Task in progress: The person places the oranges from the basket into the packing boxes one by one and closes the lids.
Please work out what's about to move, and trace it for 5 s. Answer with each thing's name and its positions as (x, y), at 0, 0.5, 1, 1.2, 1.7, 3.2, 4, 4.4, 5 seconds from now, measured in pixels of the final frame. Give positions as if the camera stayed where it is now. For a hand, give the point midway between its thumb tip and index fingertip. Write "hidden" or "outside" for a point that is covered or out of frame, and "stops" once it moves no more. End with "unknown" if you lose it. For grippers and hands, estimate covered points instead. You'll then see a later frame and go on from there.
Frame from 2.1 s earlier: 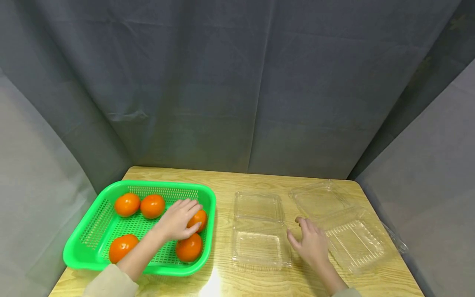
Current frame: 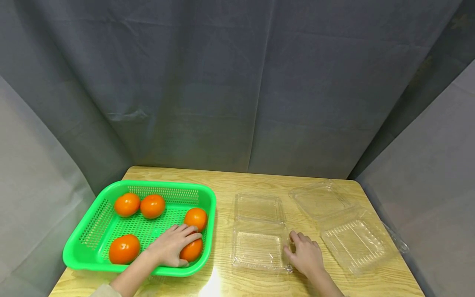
orange: (189, 247) (189, 247) (192, 239) (194, 232) (203, 216) (257, 226) (267, 236) (269, 240) (272, 243)
left hand: (204, 245) (204, 245) (206, 236) (207, 231) (216, 216) (267, 227) (277, 237) (280, 239) (283, 242)

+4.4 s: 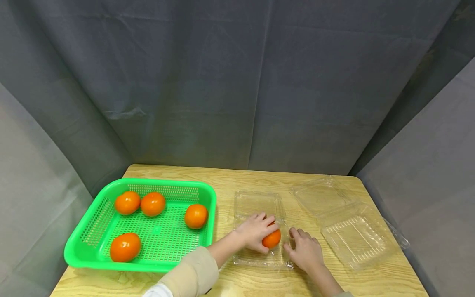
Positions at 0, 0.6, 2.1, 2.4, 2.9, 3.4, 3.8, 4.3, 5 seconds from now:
left hand: (280, 236) (283, 239) (285, 239) (285, 237) (279, 222) (255, 204) (233, 195) (214, 200) (210, 209)

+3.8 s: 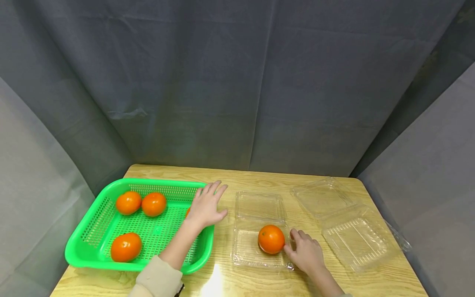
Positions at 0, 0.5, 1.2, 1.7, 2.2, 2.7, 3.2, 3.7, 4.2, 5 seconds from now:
orange: (197, 217) (197, 217) (197, 216) (197, 216) (197, 216) (196, 212) (198, 203) (212, 200) (228, 209) (246, 229)
left hand: (234, 196) (215, 200) (211, 209) (212, 213) (211, 213) (210, 209) (212, 201) (225, 198) (241, 207) (258, 227)

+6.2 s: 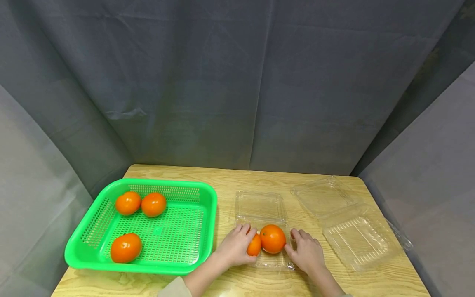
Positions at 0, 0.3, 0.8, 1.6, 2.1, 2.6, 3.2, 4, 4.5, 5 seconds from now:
left hand: (262, 240) (263, 242) (263, 242) (258, 205) (252, 194) (245, 198) (247, 200) (248, 190) (249, 182) (251, 182)

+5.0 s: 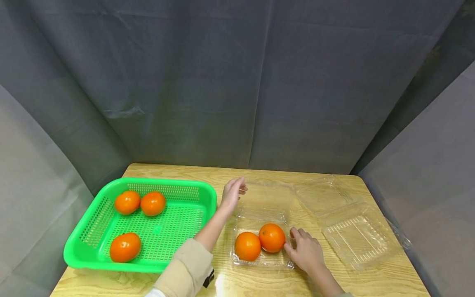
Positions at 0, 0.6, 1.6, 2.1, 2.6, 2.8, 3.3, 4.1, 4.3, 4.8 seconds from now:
clear plastic clamshell box: (263, 229) (263, 232) (264, 239) (264, 240) stops
left hand: (251, 181) (253, 190) (252, 211) (253, 216) (252, 226) (253, 231) (254, 244) (245, 244) (243, 242) (241, 251)
right hand: (292, 237) (292, 237) (294, 233) (303, 216) (296, 229) (294, 234) (290, 246) (295, 251) (296, 251) (296, 256)

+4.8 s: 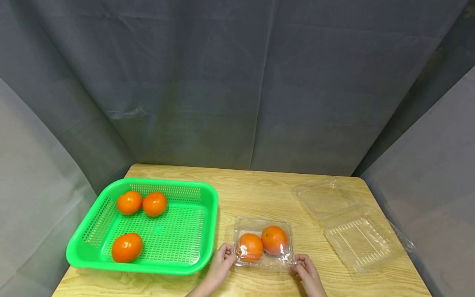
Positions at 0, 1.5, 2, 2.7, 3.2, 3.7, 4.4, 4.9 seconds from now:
orange: (275, 240) (275, 240) (275, 240) (275, 240) (275, 241) (275, 235) (274, 221) (273, 212)
orange: (250, 247) (250, 247) (250, 247) (250, 247) (251, 247) (252, 241) (253, 227) (252, 217)
clear plastic clamshell box: (263, 243) (264, 244) (264, 244) (264, 243) (264, 243) (264, 238) (264, 224) (263, 214)
left hand: (243, 252) (242, 259) (241, 256) (250, 247) (256, 248) (257, 242) (259, 227) (260, 216)
right hand: (298, 257) (295, 264) (296, 263) (295, 252) (288, 253) (287, 247) (286, 232) (285, 222)

